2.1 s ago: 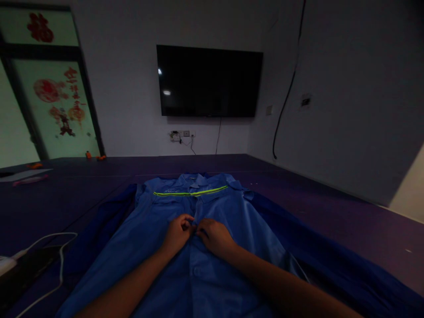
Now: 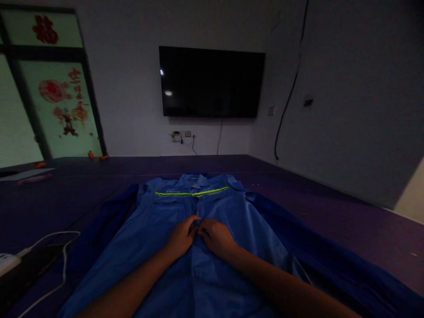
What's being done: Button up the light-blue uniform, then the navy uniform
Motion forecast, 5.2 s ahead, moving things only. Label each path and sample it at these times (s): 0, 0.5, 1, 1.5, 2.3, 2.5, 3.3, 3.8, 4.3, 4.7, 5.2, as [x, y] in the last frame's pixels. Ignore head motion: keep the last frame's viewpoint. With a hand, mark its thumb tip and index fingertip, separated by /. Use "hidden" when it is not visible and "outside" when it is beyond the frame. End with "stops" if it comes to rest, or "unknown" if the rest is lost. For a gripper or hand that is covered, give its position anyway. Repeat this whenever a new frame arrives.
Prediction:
light-blue uniform shirt with neon stripe: [196, 233] [196, 234] [196, 233] [196, 233] [197, 233] [197, 233] [197, 233] [197, 234] [196, 234] [196, 233] [197, 246]
left hand: [197, 229]/[201, 219] [197, 228]/[202, 219] [203, 234]/[209, 221] [200, 229]/[201, 219] [195, 232]/[201, 218] [196, 232]/[203, 219] [197, 232]/[202, 216] [199, 231]/[203, 217] [201, 231]/[204, 219] [205, 233]/[200, 227] [206, 259]/[188, 264]
right hand: [201, 232]/[198, 233] [202, 232]/[199, 234] [206, 234]/[198, 232] [204, 234]/[198, 233] [203, 233]/[198, 234] [203, 233]/[198, 234] [204, 232]/[196, 222] [205, 233]/[197, 231] stops

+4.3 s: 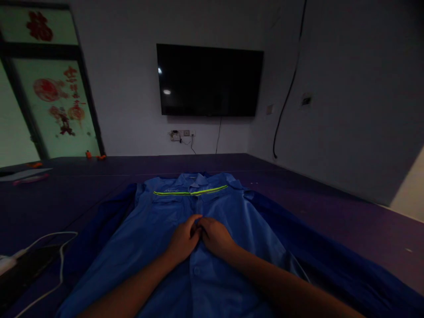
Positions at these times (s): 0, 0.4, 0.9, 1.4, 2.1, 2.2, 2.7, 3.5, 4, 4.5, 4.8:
light-blue uniform shirt with neon stripe: [195, 232] [195, 232] [195, 245] [194, 249] stops
left hand: [200, 230]/[203, 217] [204, 232]/[198, 226] [204, 257]/[186, 262] [202, 265]/[190, 274] [198, 259]/[189, 263] [198, 258]/[188, 262] [201, 253]/[188, 261] stops
right hand: [204, 232]/[196, 230] [207, 232]/[197, 227] [201, 233]/[196, 229] [198, 282]/[197, 274] [199, 279]/[195, 269] [199, 278]/[195, 268] [199, 275]/[199, 278] stops

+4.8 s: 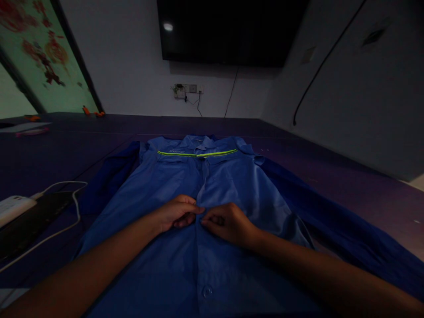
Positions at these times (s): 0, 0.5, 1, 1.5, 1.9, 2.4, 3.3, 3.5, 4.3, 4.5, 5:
left hand: [208, 208]/[194, 214] [208, 209]/[196, 213] [207, 224]/[195, 218] [205, 228]/[196, 220] [206, 223]/[196, 219] [206, 223]/[198, 220] [205, 222]/[199, 219] [206, 223]/[199, 220] [210, 222]/[202, 222] stops
right hand: [205, 224]/[203, 226] [205, 219]/[212, 221] [208, 210]/[217, 218] [207, 212]/[217, 219] [207, 213]/[217, 221] [207, 214]/[215, 221] stops

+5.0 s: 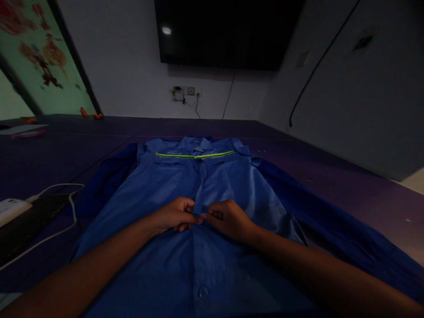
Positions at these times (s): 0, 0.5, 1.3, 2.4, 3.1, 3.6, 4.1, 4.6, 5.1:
left hand: [205, 222]/[198, 222] [205, 223]/[198, 221] [206, 223]/[198, 221] [205, 222]/[198, 221] [203, 223]/[198, 221] [202, 222]/[200, 220] [202, 220]/[196, 217] [211, 247]/[199, 251] [209, 282]/[181, 284]
right hand: [203, 217]/[210, 223] [202, 217]/[210, 223] [202, 217]/[210, 223] [203, 217]/[211, 224] [203, 219]/[211, 225] [203, 220]/[211, 225] [199, 252]/[209, 252] [198, 317]/[215, 293] [209, 305]/[229, 299]

